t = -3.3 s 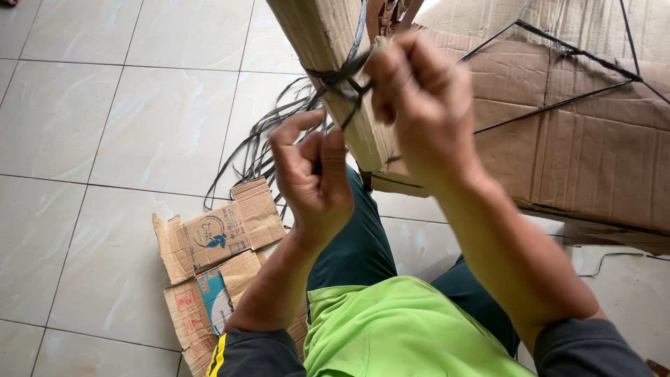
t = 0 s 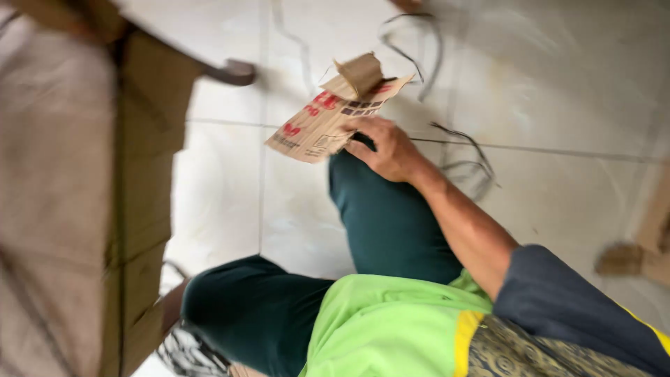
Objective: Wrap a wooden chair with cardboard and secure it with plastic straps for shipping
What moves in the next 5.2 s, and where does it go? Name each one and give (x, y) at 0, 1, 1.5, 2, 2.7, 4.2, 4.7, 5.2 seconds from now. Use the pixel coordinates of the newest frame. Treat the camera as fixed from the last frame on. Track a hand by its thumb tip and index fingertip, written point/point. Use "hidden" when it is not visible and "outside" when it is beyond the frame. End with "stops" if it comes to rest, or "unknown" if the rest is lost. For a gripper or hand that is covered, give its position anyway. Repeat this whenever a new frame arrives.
wooden chair with curved back: (73, 178) (75, 236) (132, 174) (135, 187) (74, 277) hidden hidden hidden
small cardboard scrap with red print: (335, 113) (316, 99) stops
left hand: (46, 365)/(23, 368) outside (163, 374)/(150, 376) (317, 372)/outside outside unknown
right hand: (348, 142)/(340, 126) (102, 277)/(74, 272) (139, 170)/(161, 158) (140, 178)/(163, 170) (71, 300)/(40, 289) outside unknown

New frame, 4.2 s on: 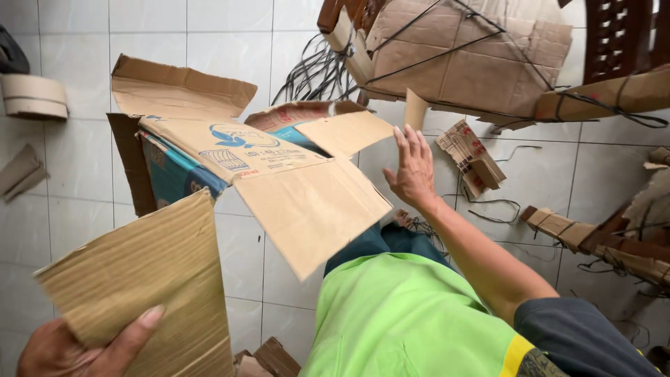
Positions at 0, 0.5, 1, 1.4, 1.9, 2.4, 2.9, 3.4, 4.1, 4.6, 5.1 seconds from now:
large flattened cardboard box with teal print: (230, 183) (251, 105) (399, 21) outside outside outside outside outside outside outside outside
left hand: (154, 311)/(137, 301) outside (288, 24)/(334, 47) (440, 59)/(443, 65) (436, 16)/outside (381, 79)/(416, 61) (387, 131)/(423, 99) (413, 111)/(448, 79) (341, 8)/outside outside outside
right hand: (382, 169)/(396, 128) (386, 92)/(388, 102) (449, 82)/(437, 82) (531, 79)/(511, 68) (583, 21)/(584, 18) outside (447, 53)/(421, 25) outside outside outside outside

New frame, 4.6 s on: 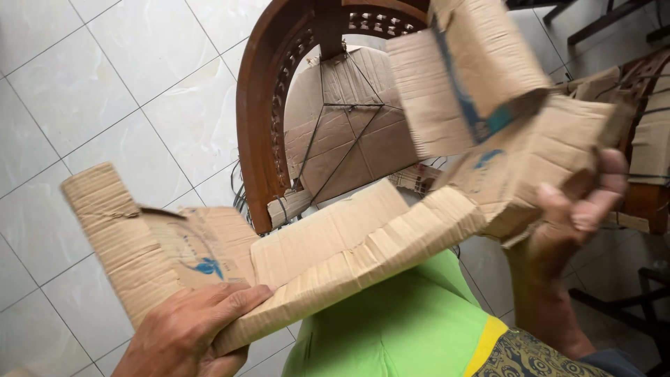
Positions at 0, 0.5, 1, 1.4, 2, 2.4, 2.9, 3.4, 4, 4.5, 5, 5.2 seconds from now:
large flattened cardboard box with teal print: (408, 225) (362, 144) (300, 83) (297, 73) (299, 76) (295, 89) (298, 61) outside (317, 24) (306, 31) (308, 45) (313, 39)
left hand: (226, 342)/(269, 292) (214, 264)/(229, 224) (201, 219)/(195, 196) (228, 177)/(221, 166) (231, 178)/(220, 174) (233, 183)/(226, 179) (229, 194)/(224, 189) (233, 144)/(222, 141) (229, 101)/(196, 112) (230, 148)/(205, 145) (269, 173)/(229, 171) (271, 137)/(227, 123)
right hand: (543, 197)/(603, 156) (436, 152)/(483, 116) outside outside (393, 46)/(407, 62) (395, 73)/(402, 93) (421, 53)/(422, 44) outside outside outside outside outside

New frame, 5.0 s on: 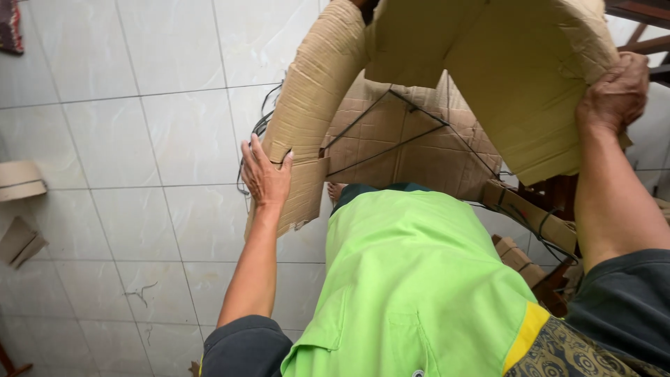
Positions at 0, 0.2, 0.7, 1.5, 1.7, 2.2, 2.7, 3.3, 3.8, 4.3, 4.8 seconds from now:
large flattened cardboard box with teal print: (403, 47) (412, 42) (412, 44) (400, 42) (380, 32) (351, 81) (334, 94) (332, 94) (331, 87) (327, 91) (327, 97)
left hand: (293, 154)/(255, 134) (313, 118)/(275, 85) (322, 77)/(299, 41) (322, 75)/(297, 40) (332, 76)/(310, 43) (353, 95)/(340, 90) (325, 84)/(326, 97) (326, 84)/(336, 79) stops
right hand: (628, 59)/(621, 60) (628, 58)/(625, 54) (418, 120)/(425, 106) (440, 79)/(461, 73) (395, 110)/(413, 106) (322, 137)/(335, 118) (385, 88)/(390, 66) (353, 101)/(374, 77) (372, 86)/(372, 95) (344, 121)/(337, 125) (339, 109)/(331, 116)

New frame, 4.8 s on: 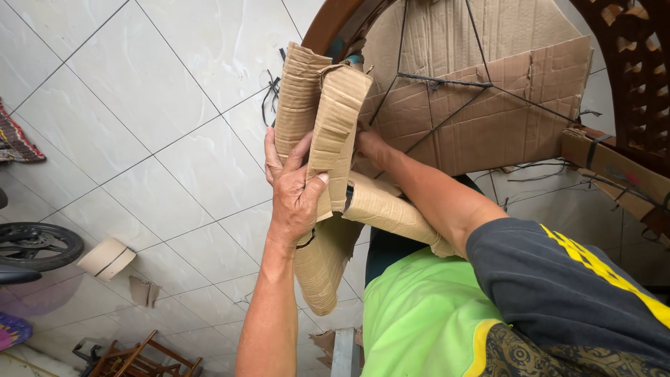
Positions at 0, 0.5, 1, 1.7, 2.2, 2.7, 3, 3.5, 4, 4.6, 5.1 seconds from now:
large flattened cardboard box with teal print: (333, 147) (332, 145) (332, 146) (331, 144) (334, 146) (329, 144) (338, 149) (391, 102) (410, 72) (462, 51) outside
left hand: (328, 177)/(335, 156) (328, 179)/(338, 158) (331, 182)/(340, 161) (325, 172)/(331, 149) (331, 176)/(333, 149) (335, 174)/(327, 132) (343, 178)/(343, 167) (458, 111)/(440, 102) (431, 56)/(422, 36) (446, 37)/(441, 21) outside
right hand: (350, 131)/(344, 139) (364, 110)/(343, 126) (377, 135)/(386, 130) (378, 197)/(371, 167) (386, 184)/(395, 158) (364, 109)/(370, 112) (376, 115)/(382, 101) (435, 64)/(422, 48) (521, 104)/(493, 109) (659, 187)/(662, 164) outside

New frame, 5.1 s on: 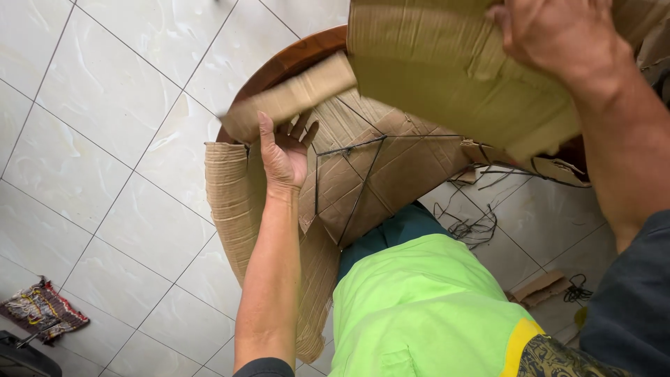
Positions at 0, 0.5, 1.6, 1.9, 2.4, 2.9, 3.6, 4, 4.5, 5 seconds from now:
large flattened cardboard box with teal print: (293, 105) (289, 81) (295, 81) (293, 81) (273, 90) (277, 86) (283, 81) (293, 77) (299, 80) (285, 104)
left hand: (261, 116)/(280, 104) (247, 101)/(270, 101) (429, 80)/(377, 70) (369, 146)/(334, 100) (357, 150)/(328, 107) (409, 114)/(359, 103) (376, 64)/(381, 64) (386, 30)/(379, 36) (387, 49)/(384, 49) (258, 222)/(206, 222)

